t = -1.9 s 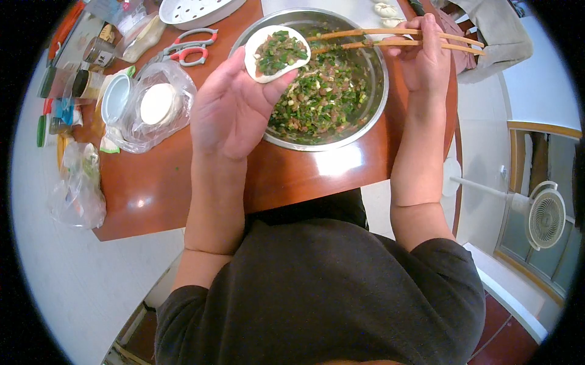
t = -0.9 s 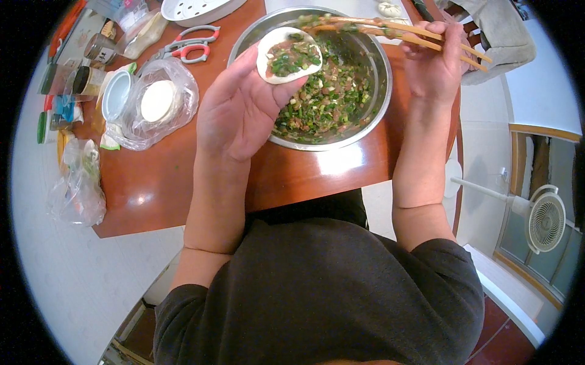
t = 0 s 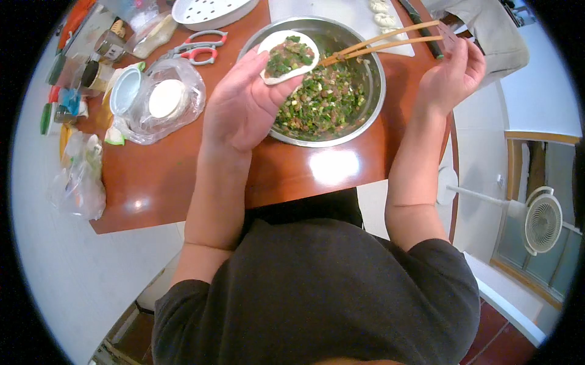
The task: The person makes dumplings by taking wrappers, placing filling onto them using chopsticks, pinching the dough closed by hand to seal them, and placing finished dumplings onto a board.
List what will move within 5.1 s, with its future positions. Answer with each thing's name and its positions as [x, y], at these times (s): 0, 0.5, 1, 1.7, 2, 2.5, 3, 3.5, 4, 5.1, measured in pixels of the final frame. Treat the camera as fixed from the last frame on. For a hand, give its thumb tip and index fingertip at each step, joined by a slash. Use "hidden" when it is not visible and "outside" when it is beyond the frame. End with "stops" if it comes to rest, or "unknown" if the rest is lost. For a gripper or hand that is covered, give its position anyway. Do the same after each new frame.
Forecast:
white dumpling with green filling: [289, 57] outside [297, 9] [287, 11] [285, 8] [282, 8] [282, 10] stops
left hand: [258, 53]/[282, 36] outside [296, 7]/outside [302, 13]/outside [297, 9]/outside [296, 11]/outside [296, 13]/outside [289, 10]/outside [290, 15]/[290, 6] [293, 17]/[290, 3]
right hand: [459, 38]/[455, 34] [345, 16]/outside [332, 16]/[340, 6] [320, 25]/[323, 1] [322, 25]/[327, 9] [320, 10]/[327, 4] [321, 13]/[323, 9] [317, 17]/[318, 7] [310, 15]/[309, 4] [310, 9]/[318, 5]

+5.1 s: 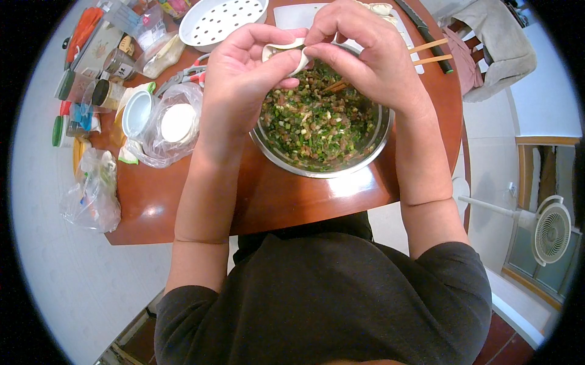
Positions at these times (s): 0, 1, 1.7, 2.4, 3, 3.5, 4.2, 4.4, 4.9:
white dumpling with green filling: [284, 49] [293, 50] [294, 52] [301, 44] [306, 62] [313, 65] [313, 50] [315, 43] [319, 54]
left hand: [297, 52]/[293, 35] [285, 45]/[286, 30] [300, 50]/[294, 37] [282, 40]/[293, 31] [297, 53]/[297, 44] [304, 61]/[303, 53] [299, 47]/[292, 26] [322, 62]/[320, 28] [323, 67]/[328, 42]
right hand: [313, 45]/[321, 39] [319, 52]/[320, 42] [317, 48]/[316, 40] [322, 51]/[322, 44] [315, 52]/[321, 45] [320, 55]/[317, 46] [332, 35]/[326, 27] [333, 30]/[328, 27] [327, 57]/[322, 40]

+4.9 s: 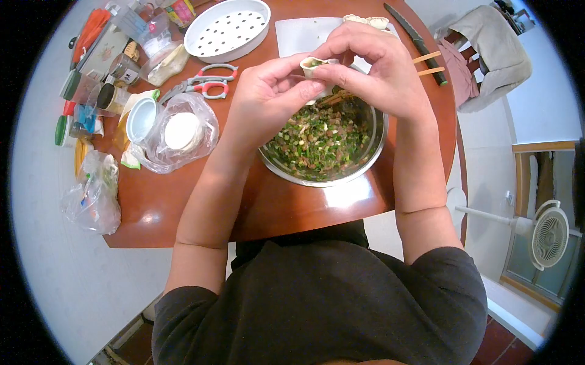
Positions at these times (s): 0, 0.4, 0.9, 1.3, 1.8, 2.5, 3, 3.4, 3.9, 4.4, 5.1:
white dumpling with green filling: [316, 70] [317, 70] [319, 82] [271, 36] [287, 40] [299, 51] [298, 54] [300, 55] [301, 59] [306, 59] [316, 64]
left hand: [320, 82]/[325, 58] [321, 81]/[324, 59] [323, 89]/[326, 69] [261, 37]/[267, 19] [269, 52]/[268, 25] [282, 57]/[290, 38] [283, 56]/[291, 39] [286, 57]/[290, 39] [297, 65]/[300, 45] [285, 59]/[288, 44] [297, 68]/[300, 56]
right hand: [324, 73]/[319, 58] [325, 54]/[324, 50] [319, 61]/[317, 59] [310, 63]/[312, 51] [322, 44]/[322, 43] [321, 55]/[312, 39] [323, 51]/[317, 41] [321, 49]/[322, 46] [323, 51]/[320, 47] [328, 50]/[331, 48] [339, 57]/[325, 31]

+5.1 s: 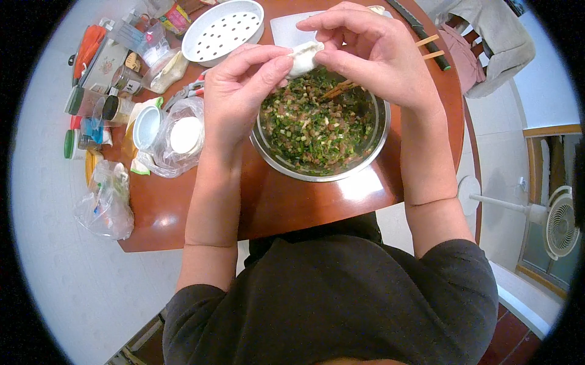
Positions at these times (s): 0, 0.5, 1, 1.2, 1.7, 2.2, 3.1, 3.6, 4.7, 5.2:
white dumpling with green filling: [304, 58] [304, 65] [303, 69] [298, 63] [283, 42] [300, 68] [290, 62] [288, 59] [287, 61] [288, 64]
left hand: [286, 65]/[289, 52] [293, 65]/[293, 55] [299, 68]/[297, 56] [301, 70]/[283, 44] [270, 47]/[285, 30] [269, 55]/[304, 48] [278, 55]/[294, 45] [291, 59]/[292, 46] [292, 61]/[292, 48] [300, 70]/[297, 50]
right hand: [324, 48]/[308, 25] [319, 57]/[304, 46] [313, 62]/[302, 53] [315, 59]/[312, 52] [317, 41]/[307, 30] [326, 53]/[310, 36] [318, 63]/[316, 53] [307, 61]/[299, 43] [312, 62]/[312, 56] [312, 57]/[311, 48]

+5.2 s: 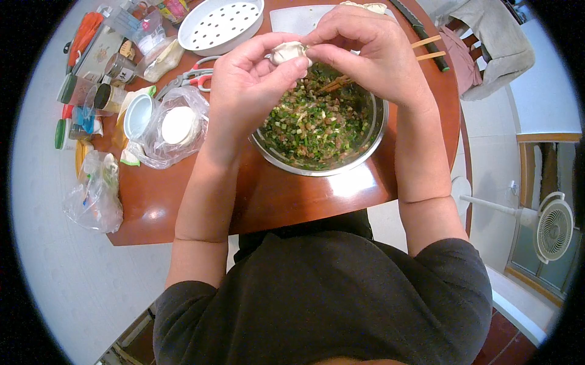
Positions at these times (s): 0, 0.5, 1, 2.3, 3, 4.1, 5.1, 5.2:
white dumpling with green filling: [290, 53] [290, 55] [296, 59] [290, 39] [293, 45] [288, 42] [284, 35] [281, 35]
left hand: [302, 60]/[299, 40] [297, 58]/[296, 45] [298, 62]/[289, 41] [301, 54]/[289, 23] [266, 33]/[300, 29] [267, 34]/[277, 22] [274, 41]/[266, 22] [275, 42]/[267, 25]
right hand: [316, 47]/[315, 38] [318, 51]/[318, 44] [316, 55]/[307, 41] [309, 33]/[308, 25] [325, 23]/[303, 9] [311, 45]/[305, 38] [304, 33]/[305, 26] [304, 40]/[305, 33]

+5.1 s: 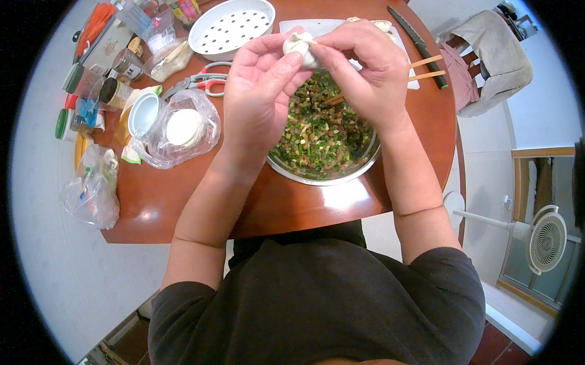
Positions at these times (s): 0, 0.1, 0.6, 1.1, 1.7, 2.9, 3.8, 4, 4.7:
white dumpling with green filling: [300, 49] [297, 49] [306, 53] [306, 58] [310, 55] [306, 54] [316, 78] [326, 67] [327, 78]
left hand: [291, 54]/[283, 35] [292, 56]/[284, 38] [302, 65]/[298, 41] [302, 64]/[301, 41] [314, 66]/[309, 36] [309, 67]/[305, 32] [277, 48]/[329, 47] [275, 42]/[329, 42] [275, 41]/[327, 42]
right hand: [319, 49]/[321, 43] [318, 55]/[319, 49] [318, 61]/[310, 41] [317, 59]/[311, 46] [325, 45]/[320, 42] [327, 52]/[325, 31] [318, 81]/[299, 53] [334, 74]/[305, 27] [324, 98]/[298, 44]

